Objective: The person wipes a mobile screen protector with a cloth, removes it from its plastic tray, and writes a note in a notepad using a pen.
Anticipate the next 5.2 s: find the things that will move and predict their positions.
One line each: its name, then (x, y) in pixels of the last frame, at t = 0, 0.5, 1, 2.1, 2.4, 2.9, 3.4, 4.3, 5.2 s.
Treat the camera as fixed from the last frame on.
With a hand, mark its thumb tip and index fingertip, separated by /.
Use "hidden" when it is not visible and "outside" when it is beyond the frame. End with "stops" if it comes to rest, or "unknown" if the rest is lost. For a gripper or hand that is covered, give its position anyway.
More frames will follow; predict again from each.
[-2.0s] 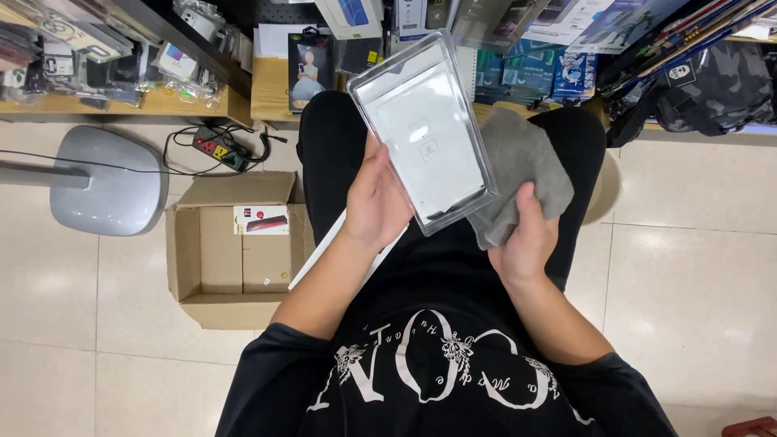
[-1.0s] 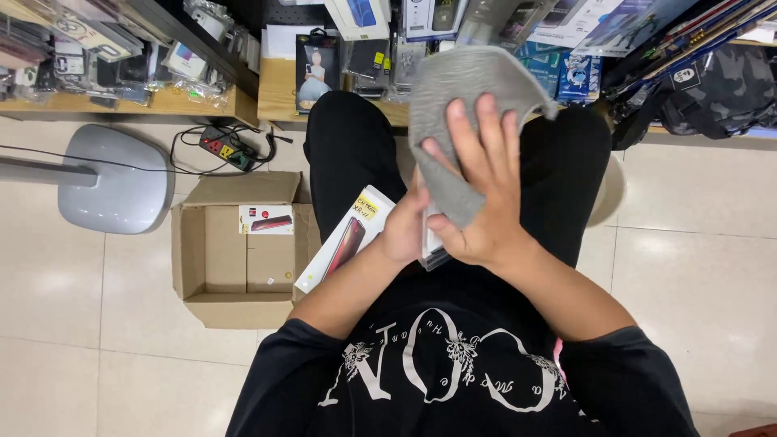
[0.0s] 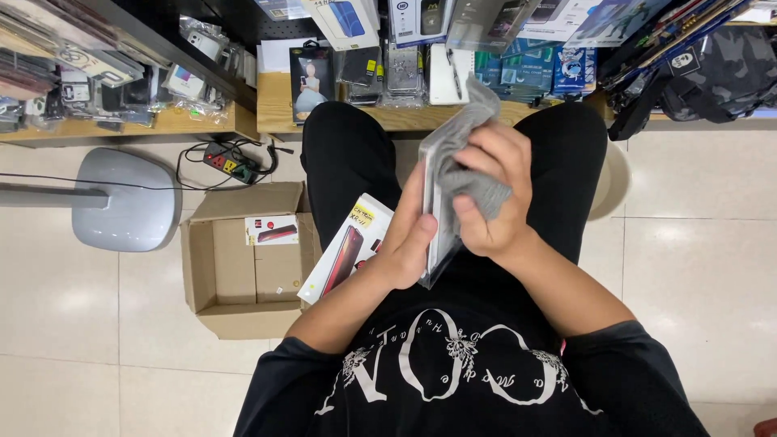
clear plastic tray with black-framed insert: (444, 200) (456, 175) (455, 176) (401, 159) (398, 158) (421, 169) (434, 196) (419, 131) (449, 180)
clear plastic lid: (437, 200) (451, 175) (449, 176) (401, 159) (398, 158) (421, 169) (429, 195) (411, 130) (444, 178)
white paper screen protector sleeve: hidden hidden hidden (402, 161) (399, 163) (422, 163) (418, 153) (410, 130) (442, 175)
gray cleaning cloth: (467, 164) (483, 163) (477, 156) (417, 215) (439, 206) (435, 201) (463, 170) (451, 220) (534, 227)
left hand: (427, 215)/(426, 154) (456, 228)/(446, 161) (462, 229)/(448, 165) (373, 147)/(380, 105) (363, 145)/(403, 116) (388, 161)/(409, 135) (437, 198)/(430, 140) (446, 150)/(386, 90) (475, 204)/(412, 118)
right hand: (458, 203)/(456, 147) (472, 203)/(466, 165) (479, 185)/(469, 154) (412, 276)/(396, 245) (440, 255)/(427, 235) (416, 267)/(405, 220) (449, 198)/(447, 137) (431, 215)/(435, 197) (592, 210)/(583, 208)

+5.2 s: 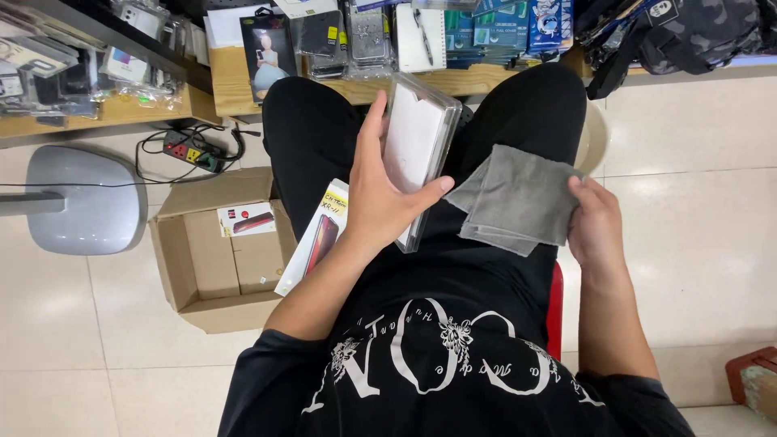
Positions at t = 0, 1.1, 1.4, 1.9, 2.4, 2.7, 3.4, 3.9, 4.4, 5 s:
clear plastic tray with black-framed insert: (422, 163) (426, 167) (429, 164) (436, 154) (427, 168) (413, 157) (410, 151) (405, 156) (412, 159) (419, 147)
clear plastic lid: (416, 160) (382, 179) (375, 190) (384, 192) (389, 193) (362, 187) (348, 185) (354, 186) (363, 188) (340, 156)
white paper screen protector sleeve: (414, 158) (413, 174) (420, 175) (423, 180) (425, 193) (473, 175) (502, 132) (492, 134) (491, 142) (506, 122)
left hand: (452, 187)/(377, 95) (395, 168)/(365, 121) (391, 193)/(363, 128) (408, 218)/(365, 139) (415, 222)/(361, 143) (376, 198)/(347, 134) (346, 186)/(345, 129) (357, 186)/(351, 132) (367, 185)/(353, 135) (291, 150)/(343, 93)
right hand: (574, 176)/(565, 175) (470, 193)/(470, 182) (447, 202)/(485, 153) (423, 214)/(465, 167) (431, 215)/(443, 207) (469, 192)/(465, 177) (498, 168)/(493, 145) (485, 170)/(490, 150) (479, 174)/(494, 159) (491, 157)/(508, 140)

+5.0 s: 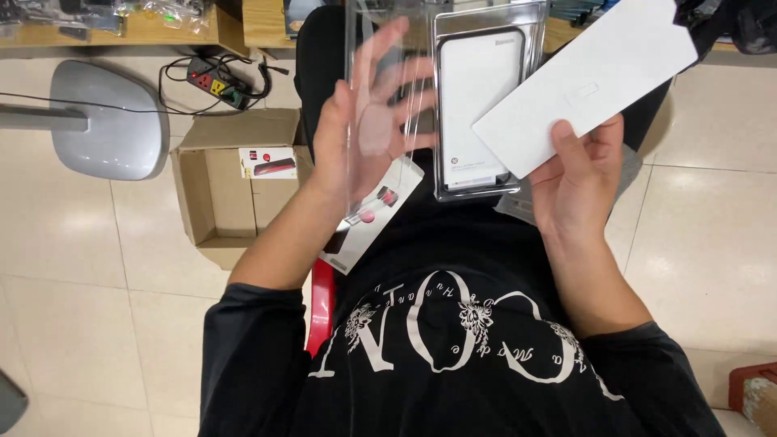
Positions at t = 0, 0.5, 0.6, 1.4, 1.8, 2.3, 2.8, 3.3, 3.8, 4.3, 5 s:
clear plastic tray with black-framed insert: (484, 103) (478, 99) (469, 96) (461, 101) (463, 99) (468, 90) (465, 82) (466, 75) (456, 67) (444, 68) (463, 86)
clear plastic lid: (388, 103) (387, 119) (380, 121) (385, 155) (404, 164) (437, 152) (433, 151) (432, 150) (428, 151) (426, 145) (421, 148)
white paper screen protector sleeve: (586, 85) (580, 86) (569, 91) (556, 164) (542, 168) (512, 196) (498, 206) (495, 218) (496, 219) (499, 200) (483, 195)
left hand: (338, 87)/(400, 25) (352, 165)/(417, 71) (353, 158)/(408, 65) (354, 204)/(402, 85) (386, 225)/(417, 95) (445, 206)/(434, 90) (441, 216)/(429, 91) (436, 234)/(428, 95) (443, 246)/(418, 102) (449, 222)/(412, 88) (427, 188)/(425, 84)
right hand: (559, 125)/(583, 107) (553, 128)/(579, 103) (547, 133)/(570, 108) (550, 170)/(565, 152) (536, 173)/(551, 154) (524, 224)/(583, 145) (532, 197)/(542, 149) (548, 197)/(513, 162) (552, 210)/(517, 157) (515, 198)/(555, 137) (458, 216)/(564, 139)

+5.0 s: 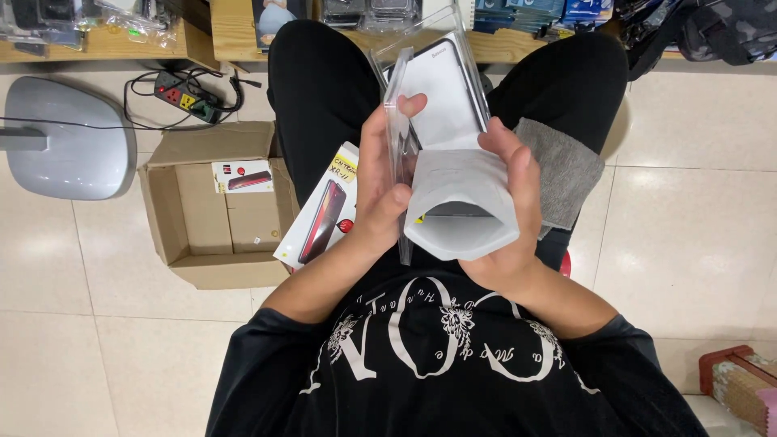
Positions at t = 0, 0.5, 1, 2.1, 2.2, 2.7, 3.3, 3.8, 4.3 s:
clear plastic tray with black-framed insert: (437, 97) (453, 96) (441, 78) (464, 126) (466, 127) (469, 142) (447, 144) (433, 146) (438, 137)
clear plastic lid: (399, 158) (401, 143) (401, 143) (389, 161) (393, 163) (401, 170) (392, 156) (432, 146) (438, 137)
white paper screen protector sleeve: (461, 202) (444, 198) (462, 207) (504, 134) (493, 136) (468, 152) (447, 147) (434, 146) (437, 140)
left hand: (408, 197)/(400, 95) (393, 176)/(408, 91) (401, 204)/(399, 89) (363, 219)/(404, 95) (365, 220)/(410, 103) (380, 215)/(421, 108) (399, 163)/(397, 91) (441, 142)/(417, 82) (396, 117)/(406, 109)
right hand: (438, 222)/(534, 146) (434, 219)/(514, 180) (532, 199)/(503, 148) (526, 136)/(545, 127) (519, 138)/(533, 138) (490, 138)/(508, 113) (466, 148)/(478, 120) (476, 150)/(476, 125) (470, 151)/(471, 127)

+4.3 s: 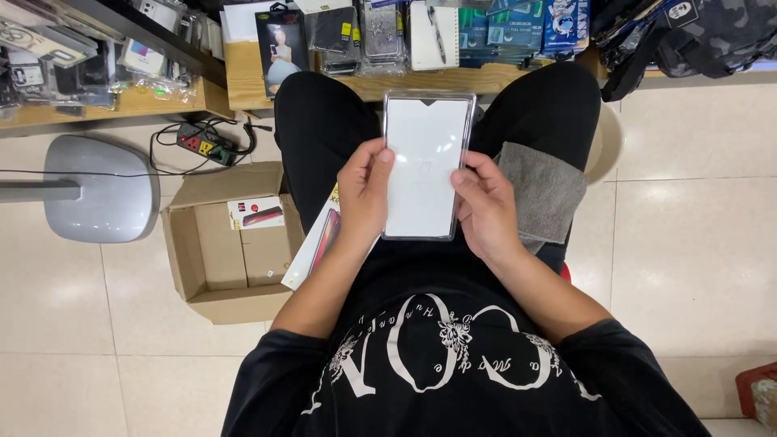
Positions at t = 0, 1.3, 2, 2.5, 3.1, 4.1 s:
clear plastic tray with black-framed insert: (425, 165) (405, 110) (411, 144) (507, 101) (553, 92) (334, 209)
clear plastic lid: (425, 165) (405, 110) (411, 144) (507, 101) (553, 92) (334, 209)
white paper screen protector sleeve: (425, 168) (405, 116) (411, 149) (507, 102) (549, 94) (334, 209)
white retail box with red phone picture: (321, 240) (321, 240) (321, 240) (339, 241) (382, 203) (349, 245)
left hand: (384, 150)/(393, 142) (359, 139)/(378, 165) (359, 146)/(383, 140) (367, 213)/(348, 170) (372, 214)/(369, 214) (328, 235)/(305, 226)
right hand: (457, 176)/(456, 154) (445, 166)/(439, 160) (444, 166)/(434, 160) (526, 118)/(520, 109) (560, 138)/(556, 106) (360, 234)/(357, 212)

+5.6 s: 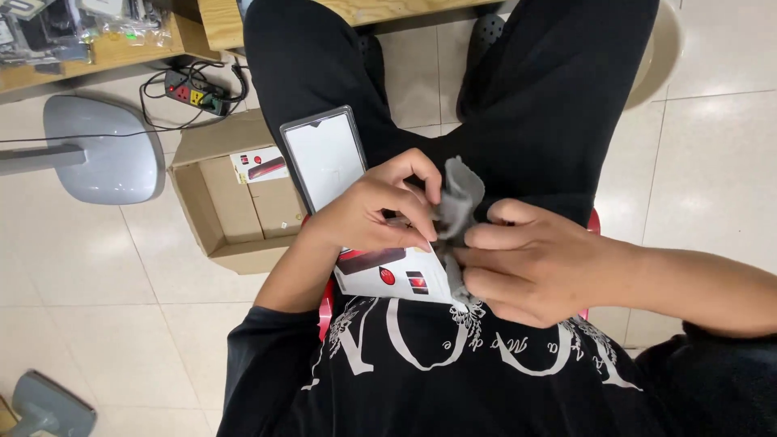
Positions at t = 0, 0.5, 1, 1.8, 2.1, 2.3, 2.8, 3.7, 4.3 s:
clear plastic tray with black-framed insert: (330, 168) (330, 168) (330, 168) (330, 168) (330, 168) (330, 168) (330, 168) (328, 168) (322, 100)
clear plastic lid: (330, 168) (330, 168) (330, 168) (330, 168) (330, 168) (330, 168) (330, 168) (328, 168) (322, 100)
white paper screen protector sleeve: (330, 170) (330, 170) (330, 170) (330, 170) (330, 170) (330, 170) (330, 170) (329, 169) (255, 129)
gray cleaning cloth: (456, 212) (480, 203) (500, 185) (612, 171) (604, 140) (617, 98) outside (523, 24) (523, 24)
white retail box with red phone picture: (391, 265) (405, 260) (419, 253) (414, 260) (410, 253) (397, 235) (355, 217) (304, 268) (355, 210)
left hand: (432, 247)/(432, 237) (442, 236)/(445, 228) (441, 219)/(445, 215) (422, 230)/(425, 233) (410, 213)/(418, 215) (372, 183)/(381, 179) (309, 138)/(307, 127) (289, 295)/(292, 301) (345, 195)/(349, 206)
right hand: (474, 282)/(485, 279) (472, 288)/(476, 278) (477, 239)/(498, 236) (673, 172)/(625, 173) (644, 126)/(594, 116) (653, 74)/(611, 51) outside (356, 113)/(353, 105) (541, 65)/(563, 15)

